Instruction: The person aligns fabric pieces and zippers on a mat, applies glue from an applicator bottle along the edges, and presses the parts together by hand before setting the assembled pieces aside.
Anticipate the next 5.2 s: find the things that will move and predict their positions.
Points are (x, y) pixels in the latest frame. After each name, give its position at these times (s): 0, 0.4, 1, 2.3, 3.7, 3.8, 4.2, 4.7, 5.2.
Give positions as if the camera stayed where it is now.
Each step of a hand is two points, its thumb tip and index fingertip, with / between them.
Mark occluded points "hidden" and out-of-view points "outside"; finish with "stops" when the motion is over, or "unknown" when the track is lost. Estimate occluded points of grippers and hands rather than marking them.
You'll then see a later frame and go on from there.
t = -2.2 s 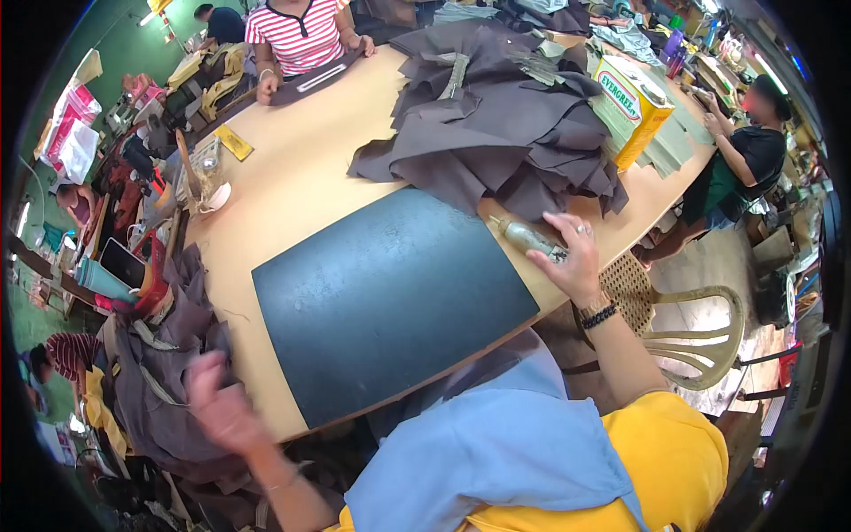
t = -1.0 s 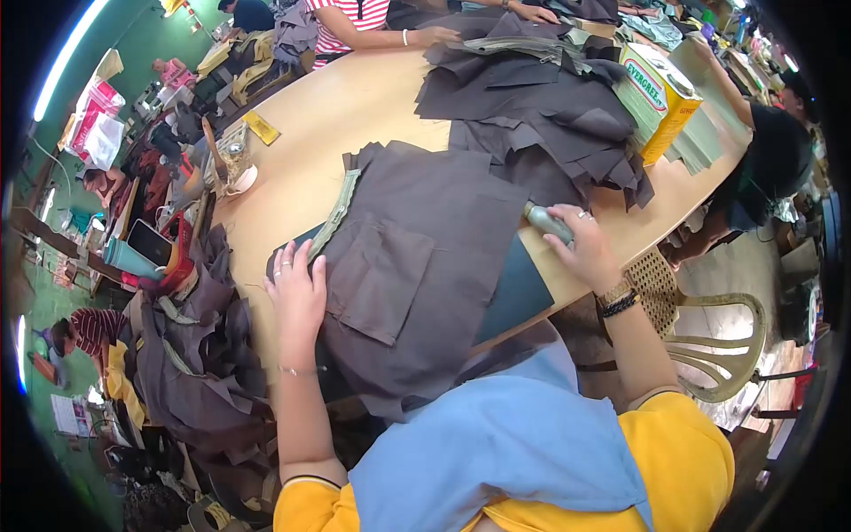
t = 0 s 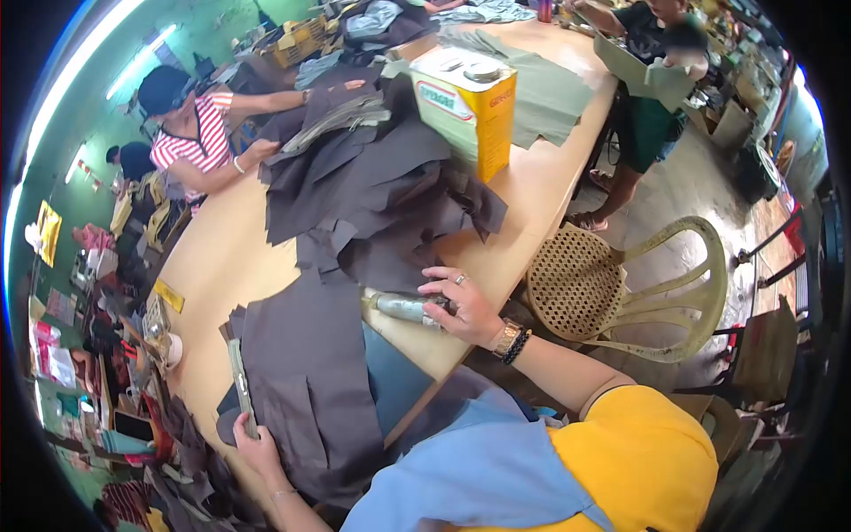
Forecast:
dark brown fabric panel with olive zipper: (306, 379) (309, 377) (306, 379) (163, 356) (267, 356) stops
left hand: (256, 431)/(244, 416) (253, 426)/(234, 408) (232, 422)/(229, 419) (129, 457)/(114, 444) (279, 459)/(262, 449) (282, 414)/(277, 398) (310, 370)/(300, 343) (308, 373)/(293, 344) (302, 417)/(272, 379)
right hand: (426, 308)/(424, 292) (426, 306)/(423, 292) (435, 296)/(424, 286) (90, 291)/(85, 287) (368, 317)/(362, 304) (350, 342)/(347, 325) (311, 328)/(309, 321) (304, 278)/(298, 272) (408, 325)/(407, 294)

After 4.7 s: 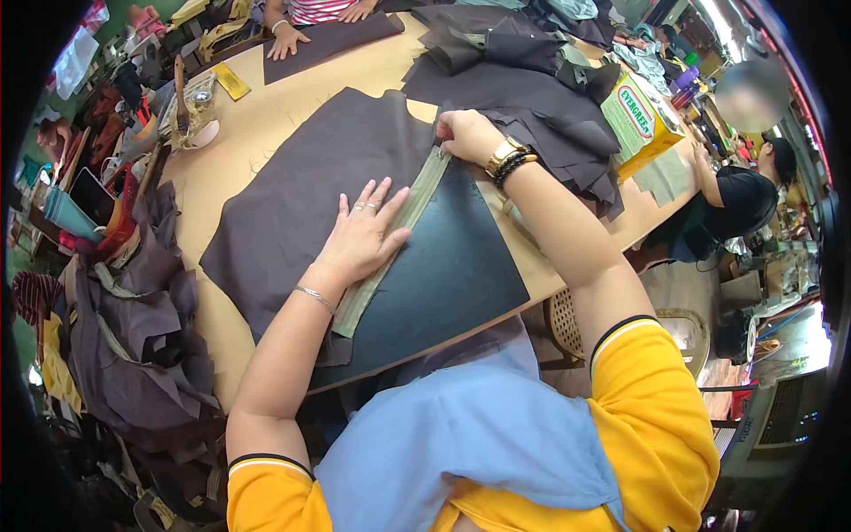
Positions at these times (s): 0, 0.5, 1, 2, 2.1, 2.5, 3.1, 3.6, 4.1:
glue applicator bottle: (516, 215) (532, 226) (482, 153) (500, 163) (499, 164) (495, 163) (492, 165) (487, 171) (484, 190)
left hand: (408, 232)/(406, 193) (366, 277)/(349, 217) unknown
right hand: (447, 143)/(443, 135) (530, 244)/(543, 218) (495, 155)/(481, 157) (504, 181)/(512, 157) (504, 182)/(511, 154) (506, 180)/(505, 151) (505, 181)/(503, 152) (502, 188)/(498, 160) (497, 207)/(495, 177)

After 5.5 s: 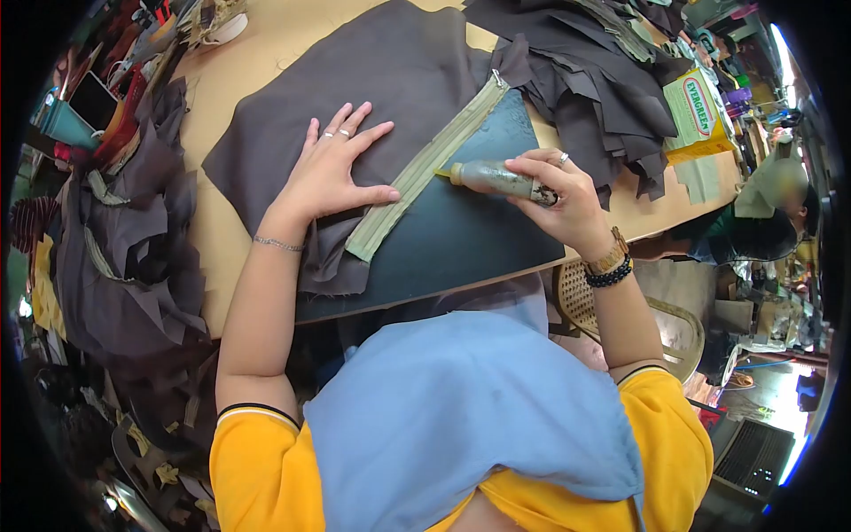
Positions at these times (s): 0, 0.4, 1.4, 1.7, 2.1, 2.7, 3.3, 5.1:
glue applicator bottle: (500, 180) (468, 209) (474, 217) (581, 175) (655, 181) stops
right hand: (517, 199)/(511, 164) (495, 226)/(481, 191) (496, 240)/(493, 193) (576, 195)/(593, 174) unknown

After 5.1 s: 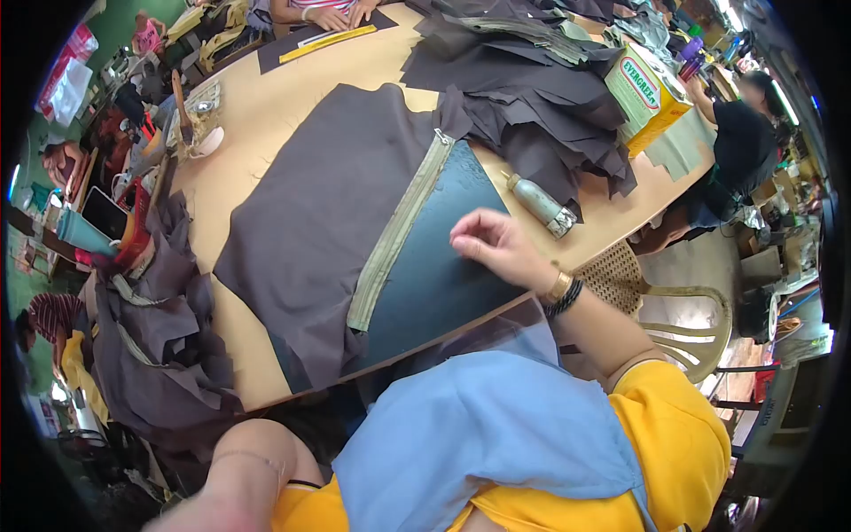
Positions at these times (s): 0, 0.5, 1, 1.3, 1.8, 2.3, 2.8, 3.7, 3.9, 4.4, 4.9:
glue applicator bottle: (540, 205) (540, 205) (540, 205) (540, 205) (527, 187) (518, 154) (476, 129) (466, 127) (461, 133) (461, 142) (462, 145)

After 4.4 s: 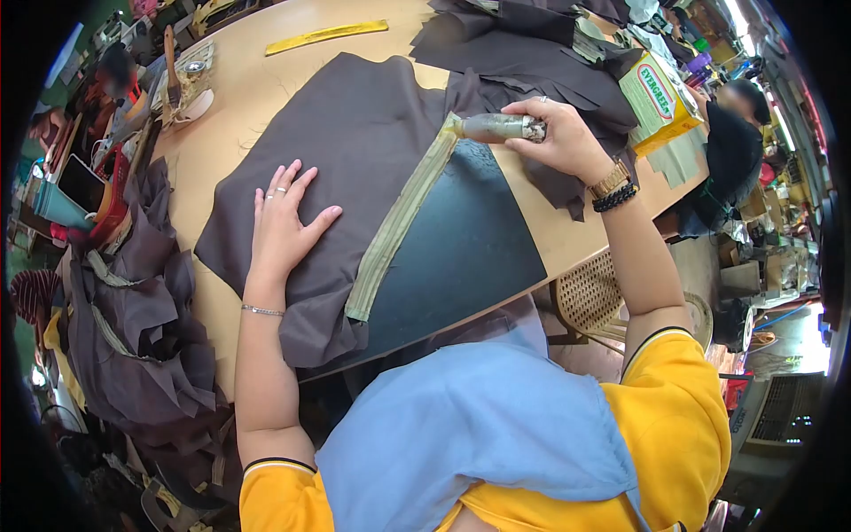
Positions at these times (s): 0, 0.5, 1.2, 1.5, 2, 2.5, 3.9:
dark brown fabric panel with olive zipper: (336, 180) (336, 180) (336, 180) (336, 180) (336, 180) (336, 180) (325, 198)
glue applicator bottle: (501, 128) (497, 130) (473, 179) (459, 199) (432, 242) (418, 275) (559, 200)
right hand: (515, 142)/(509, 113) (511, 145)/(505, 115) (488, 193)/(478, 161) (478, 214)/(465, 181) (459, 253)/(439, 221) (444, 285)/(421, 256) (483, 272)/(481, 236)

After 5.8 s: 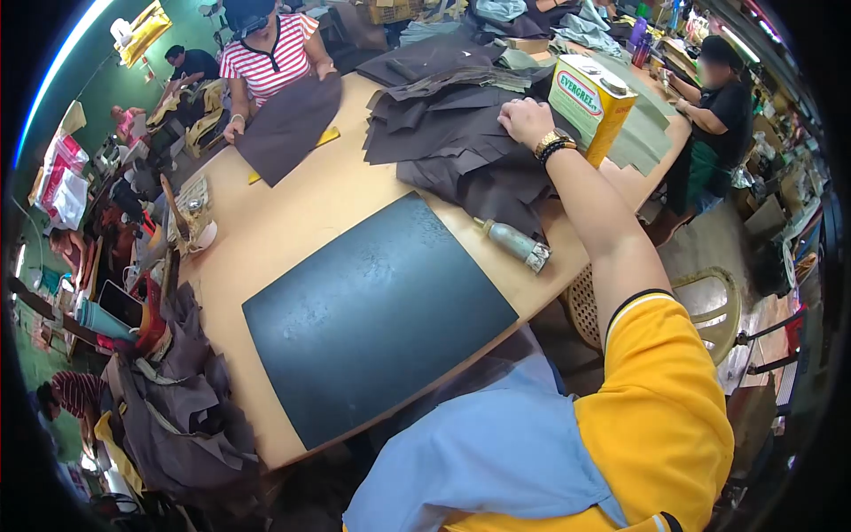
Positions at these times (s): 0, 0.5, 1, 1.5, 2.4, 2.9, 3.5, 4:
dark brown fabric panel with olive zipper: (452, 130) (429, 128) (352, 301) (355, 307) (361, 255) (293, 270) (308, 280) (326, 286)
left hand: (153, 518)/outside (307, 327)/(303, 313) (354, 333)/(345, 314) (359, 285)/(350, 269) (238, 228)/(234, 222) (329, 374)/(313, 361) (343, 317)/(343, 296) (374, 338)/(369, 312)
right hand: (493, 130)/(499, 113) (440, 111)/(447, 106) (395, 277)/(401, 264) (422, 281)/(426, 266) (395, 143)/(380, 140) (405, 222)/(393, 219) (390, 239)/(387, 232) (416, 191)/(412, 183)

